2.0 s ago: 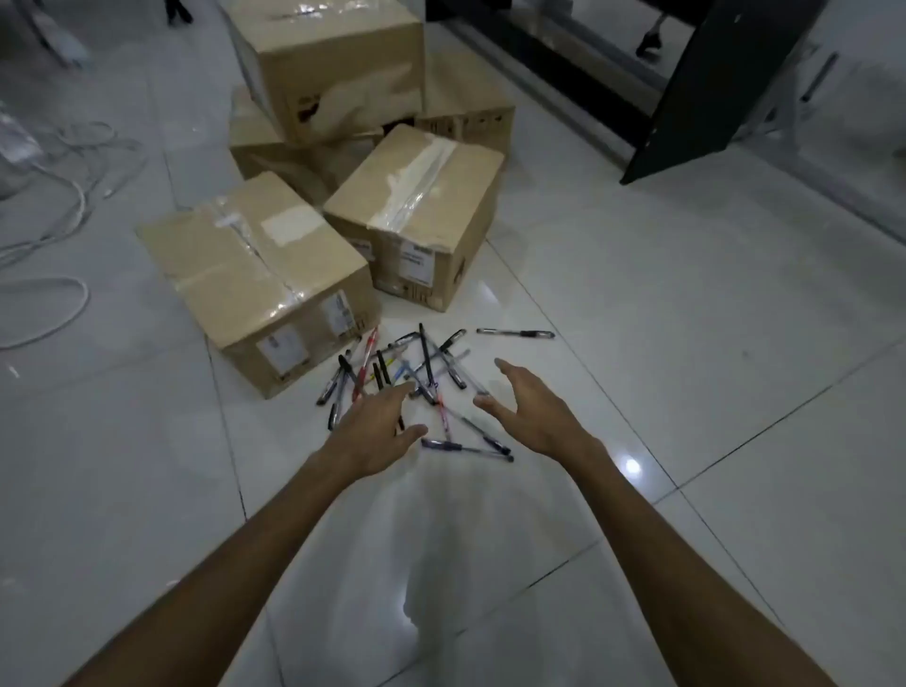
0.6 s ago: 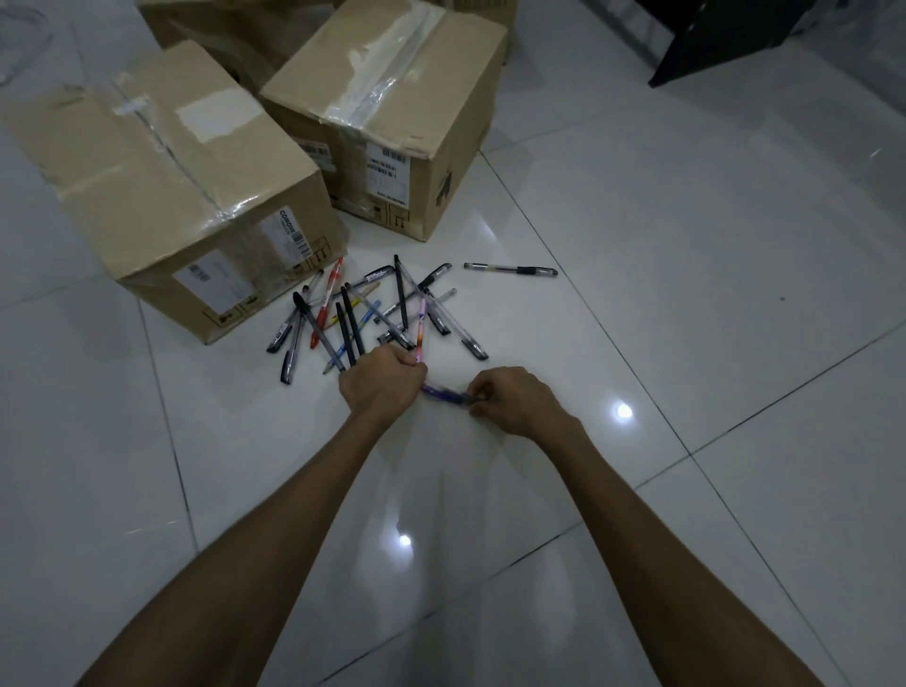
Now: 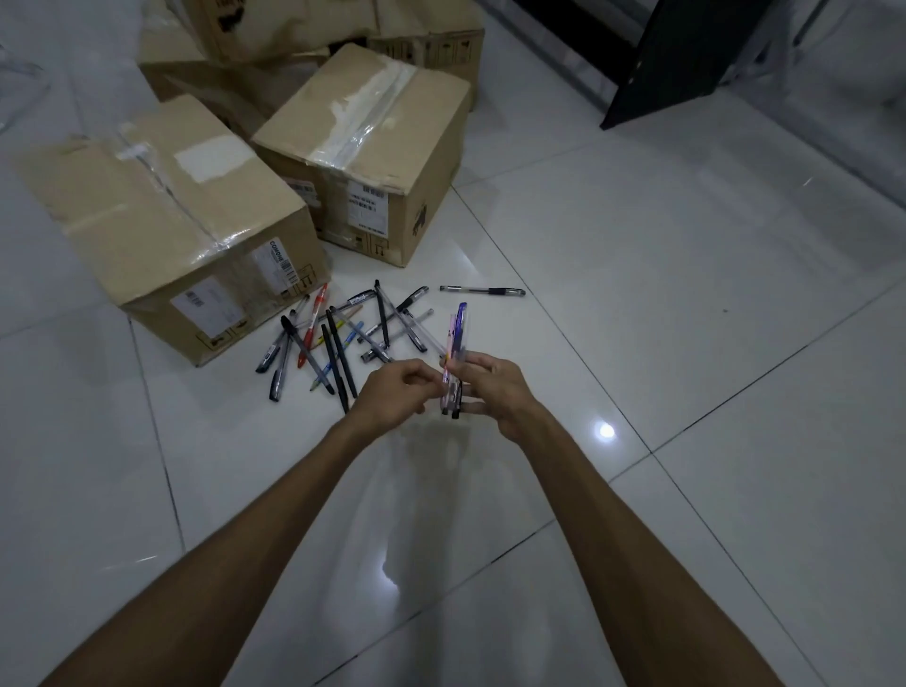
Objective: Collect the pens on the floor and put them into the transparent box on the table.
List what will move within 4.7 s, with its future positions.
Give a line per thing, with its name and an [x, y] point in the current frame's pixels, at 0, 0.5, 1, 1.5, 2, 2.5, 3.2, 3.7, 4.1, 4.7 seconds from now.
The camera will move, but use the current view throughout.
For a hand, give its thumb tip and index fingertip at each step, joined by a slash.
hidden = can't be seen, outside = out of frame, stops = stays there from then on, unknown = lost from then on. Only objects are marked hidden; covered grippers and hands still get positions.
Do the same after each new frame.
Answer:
bunch of pink, blue and black pens: [454, 363] [469, 348] outside hidden hidden hidden outside outside outside outside
bunch of clear pens with black caps: [413, 323] [413, 323] [413, 323] [413, 323] [413, 323] [413, 323] [413, 323] outside outside hidden
left hand: [443, 386]/[445, 386] [471, 340]/[472, 332] outside unknown
right hand: [444, 363]/[446, 361] [460, 348]/[462, 342] outside unknown

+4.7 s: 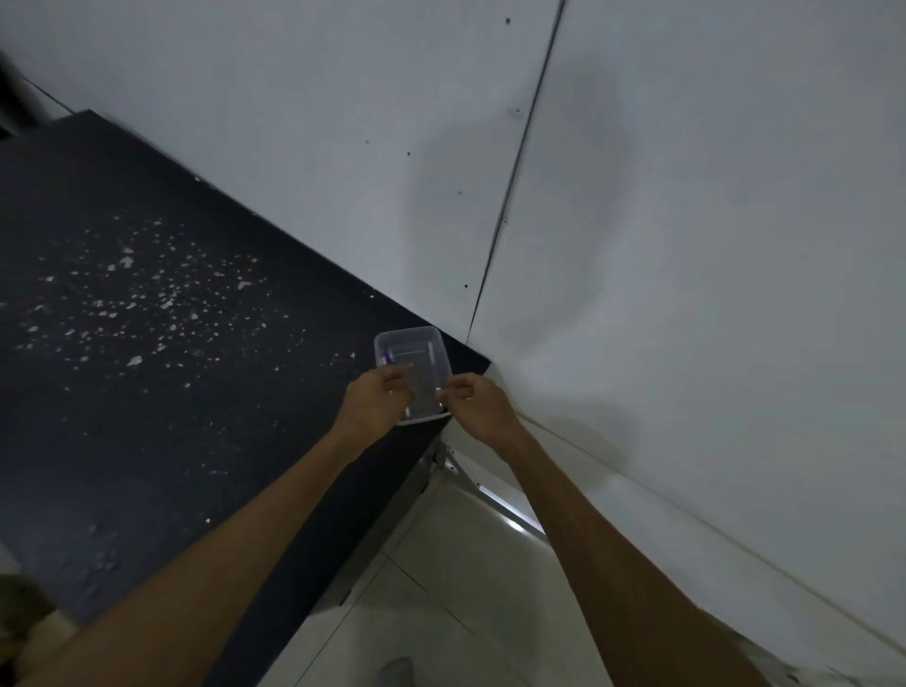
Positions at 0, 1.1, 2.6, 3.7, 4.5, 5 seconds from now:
left hand: [410, 396]/[408, 371] outside outside outside outside outside
right hand: [437, 393]/[448, 382] outside outside outside outside outside

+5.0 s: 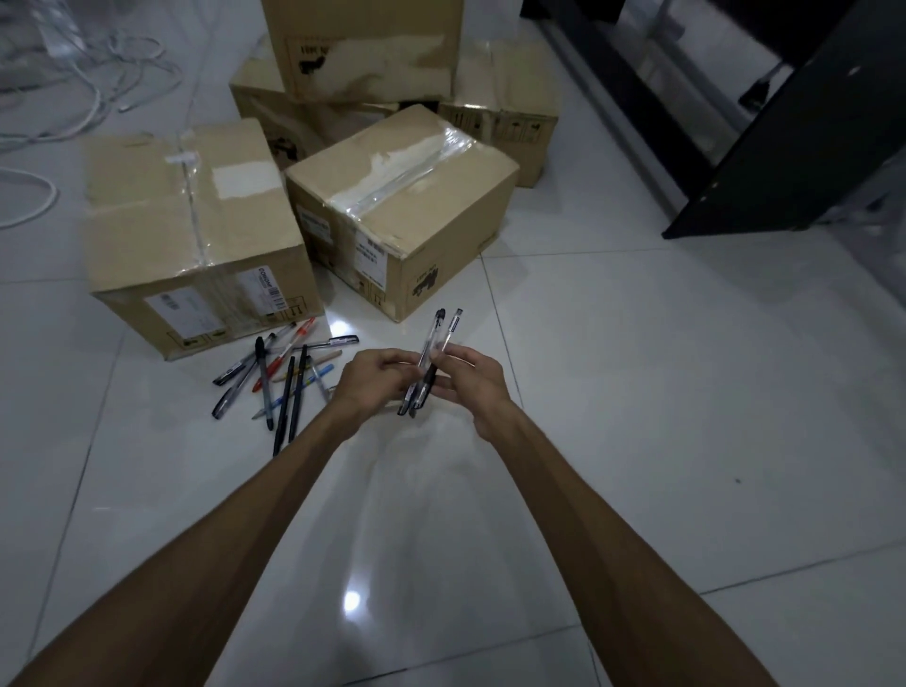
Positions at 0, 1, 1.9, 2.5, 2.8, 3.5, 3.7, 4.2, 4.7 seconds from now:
bunch of clear pens with black caps: [429, 364] hidden hidden hidden outside outside outside outside outside

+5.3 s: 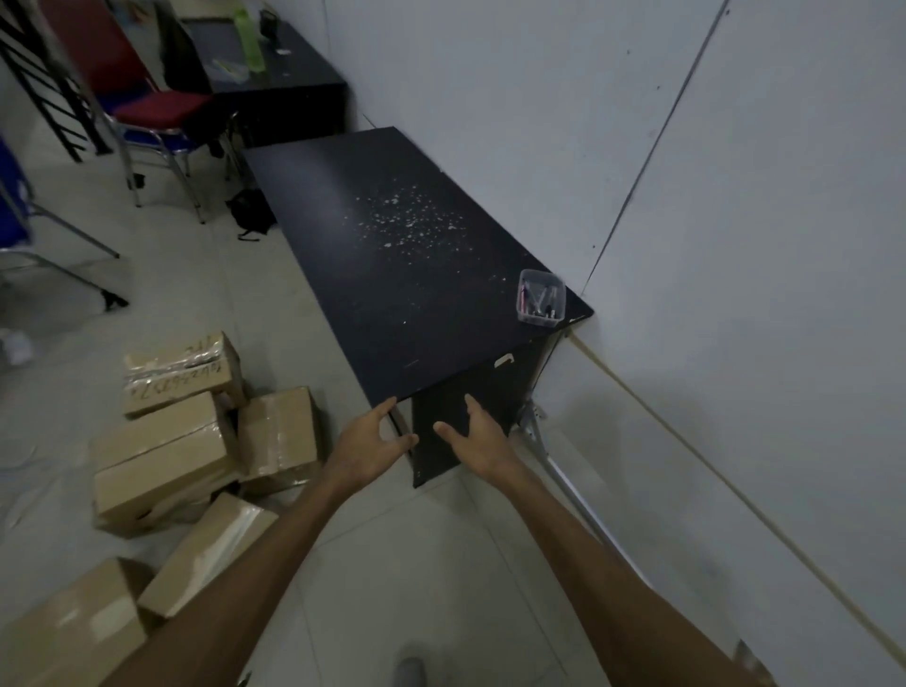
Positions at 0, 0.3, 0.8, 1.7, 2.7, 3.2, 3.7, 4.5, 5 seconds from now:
bunch of clear and black pens: hidden hidden hidden outside outside outside outside [244, 662] [316, 564]
left hand: [416, 434]/[391, 393] [356, 540]/[329, 489] outside/[161, 647] outside outside outside outside [237, 676]/[240, 661] [304, 581]/[307, 563]
right hand: [434, 422]/[469, 393] [381, 521]/[412, 478] [231, 656]/[273, 600] outside outside outside outside outside/[242, 673] [306, 589]/[314, 572]

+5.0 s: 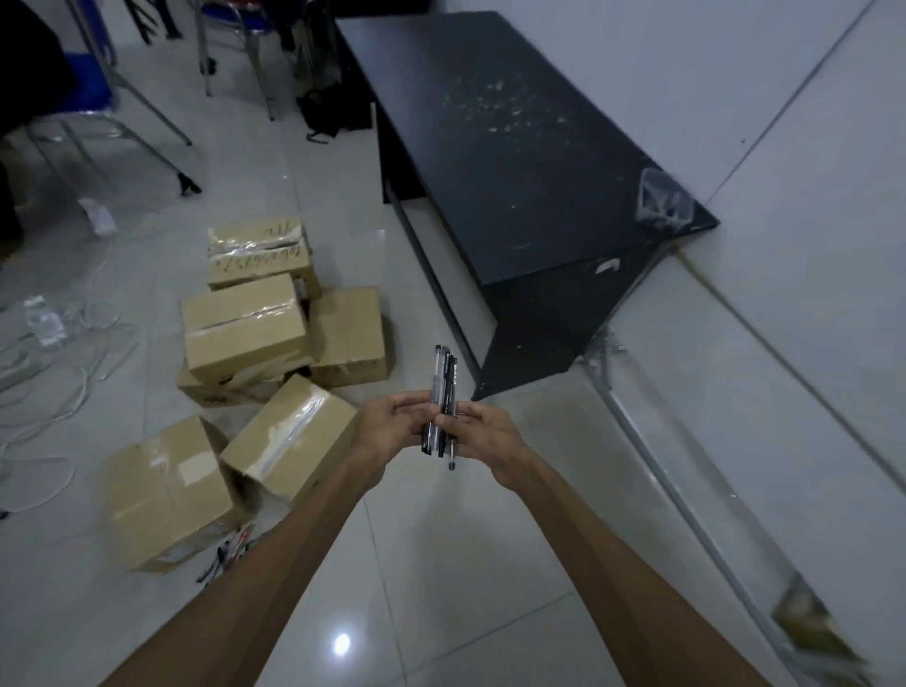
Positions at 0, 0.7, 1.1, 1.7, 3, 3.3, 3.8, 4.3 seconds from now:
bunch of clear and black pens: [442, 405] [594, 234] [652, 186] [670, 191] [667, 199] stops
left hand: [438, 412]/[438, 400] [596, 222]/[592, 220] [650, 175]/[648, 174] [668, 182]/[664, 185] [661, 177]/[648, 174] [627, 203]/[608, 193] [543, 282]/[517, 264] [414, 439]/[395, 409]
right hand: [437, 422]/[438, 414] [589, 234]/[588, 238] [652, 181]/[648, 187] [673, 184]/[670, 191] [678, 184]/[683, 192] [656, 196]/[671, 208] [572, 272]/[600, 274] [444, 410]/[475, 394]

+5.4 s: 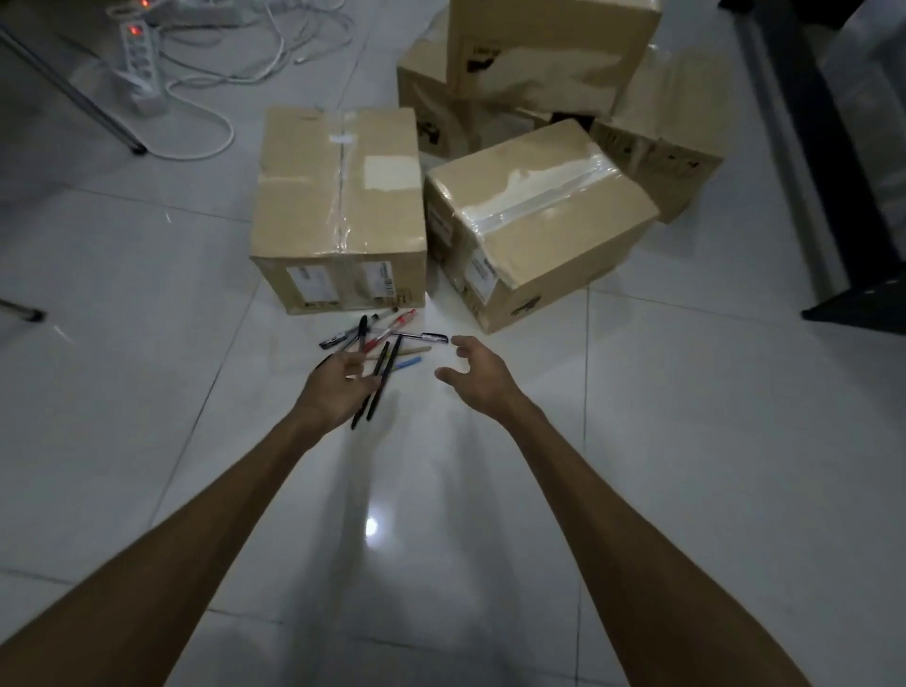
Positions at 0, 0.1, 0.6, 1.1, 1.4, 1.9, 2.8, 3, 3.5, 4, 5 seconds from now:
bunch of black and light blue pens: [377, 375] [377, 375] [377, 375] [385, 382] [383, 380] [377, 378] [387, 378] [396, 377] [488, 376] hidden hidden
left hand: [378, 376]/[364, 358] [371, 379]/[358, 363] [381, 387]/[359, 373] [389, 395]/[372, 391] [381, 393]/[378, 390] [376, 394]/[370, 390] [373, 368]/[362, 364] [394, 375]/[387, 367] [486, 382]/[482, 367] unknown
right hand: [439, 371]/[457, 341] [426, 372]/[440, 342] [404, 379]/[401, 364] [411, 389]/[412, 376] [394, 383]/[411, 378] [405, 386]/[415, 378] [401, 377]/[408, 375] [397, 378]/[397, 377] [486, 375]/[482, 374] outside unknown

